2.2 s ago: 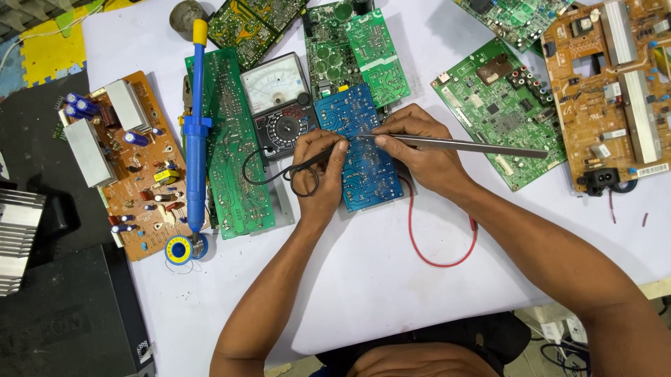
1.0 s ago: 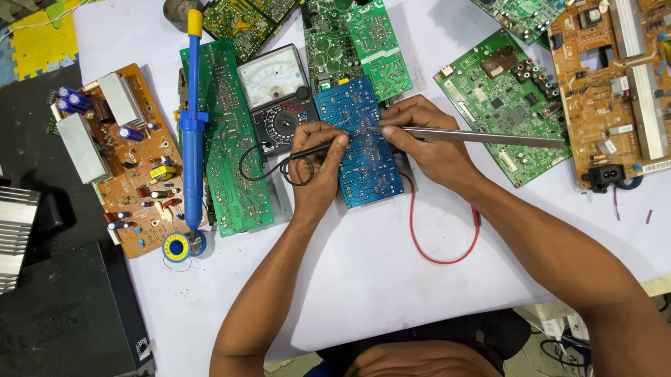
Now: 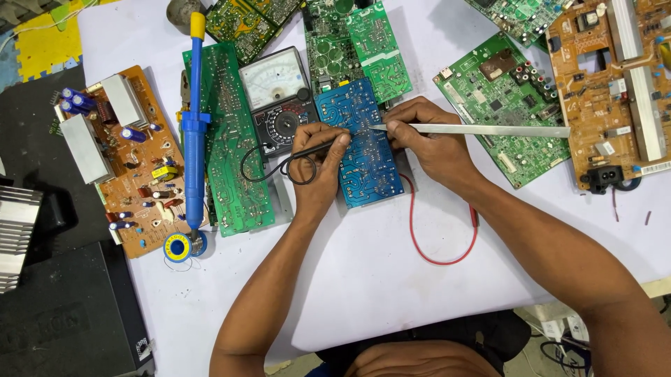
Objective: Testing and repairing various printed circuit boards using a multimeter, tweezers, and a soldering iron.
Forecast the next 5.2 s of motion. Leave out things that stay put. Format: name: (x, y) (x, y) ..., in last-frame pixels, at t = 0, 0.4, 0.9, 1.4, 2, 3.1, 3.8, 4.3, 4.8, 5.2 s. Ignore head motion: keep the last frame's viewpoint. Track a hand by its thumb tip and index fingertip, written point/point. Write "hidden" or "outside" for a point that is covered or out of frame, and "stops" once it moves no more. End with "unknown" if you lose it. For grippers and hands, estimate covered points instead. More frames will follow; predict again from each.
long metal tweezers: (470, 129) (468, 136) (465, 127) (460, 136) (460, 141) (464, 138) (460, 143) (457, 140) (458, 147) (457, 135)
left hand: (344, 135)/(345, 130) (349, 134)/(349, 128) (348, 135)/(348, 128) (343, 133)/(344, 133) (343, 133)/(344, 136) (339, 132)/(343, 133) (345, 132)/(346, 129) (339, 132)/(343, 136) (332, 133)/(336, 143) (342, 136)/(343, 137)

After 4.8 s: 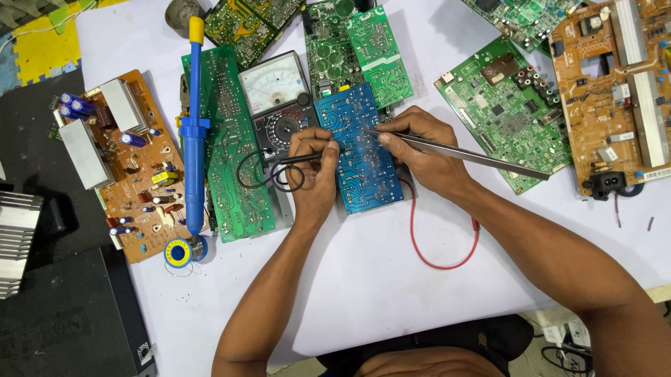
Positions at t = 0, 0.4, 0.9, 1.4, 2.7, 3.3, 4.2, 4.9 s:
long metal tweezers: (459, 154) (459, 142) (449, 165) (460, 149) (459, 147) (461, 144) (467, 146) (476, 137)
left hand: (333, 140)/(337, 150) (343, 143)/(344, 144) (339, 142)/(343, 143) (341, 140)/(344, 142) (340, 137)/(344, 139) (339, 141)/(343, 146) (351, 143)/(351, 139) (350, 145)/(351, 142)
right hand: (381, 135)/(380, 128) (381, 137)/(380, 136) (375, 145)/(372, 136) (383, 133)/(381, 130) (383, 135)/(383, 133) (381, 140)/(381, 140) (386, 137)/(388, 135) (390, 143)/(392, 141)

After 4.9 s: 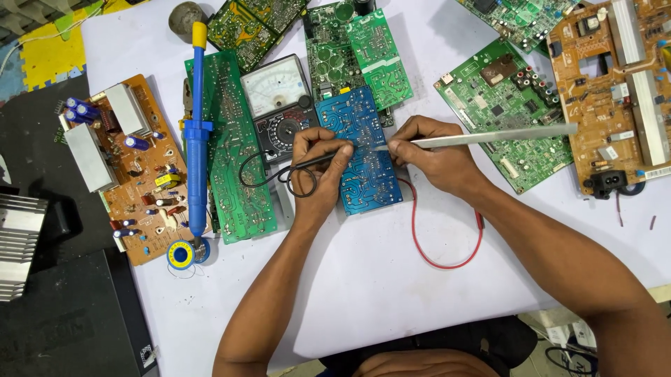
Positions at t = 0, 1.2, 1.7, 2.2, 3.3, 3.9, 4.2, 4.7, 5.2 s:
long metal tweezers: (475, 138) (467, 148) (470, 152) (477, 152) (483, 139) (480, 135) (475, 145) (468, 149) (467, 147)
left hand: (350, 147)/(351, 144) (354, 143)/(354, 138) (349, 146)/(351, 144) (349, 151)/(350, 153) (358, 160)/(359, 159) (353, 153)/(356, 152) (352, 150)/(353, 146) (351, 148)/(352, 144) (348, 144)/(348, 140)
right hand: (390, 145)/(392, 143) (387, 135)/(390, 128) (386, 150)/(388, 147) (390, 151)/(392, 150) (395, 157)/(398, 157) (392, 151)/(394, 149) (391, 142)/(392, 139) (387, 141)/(388, 132) (385, 139)/(387, 129)

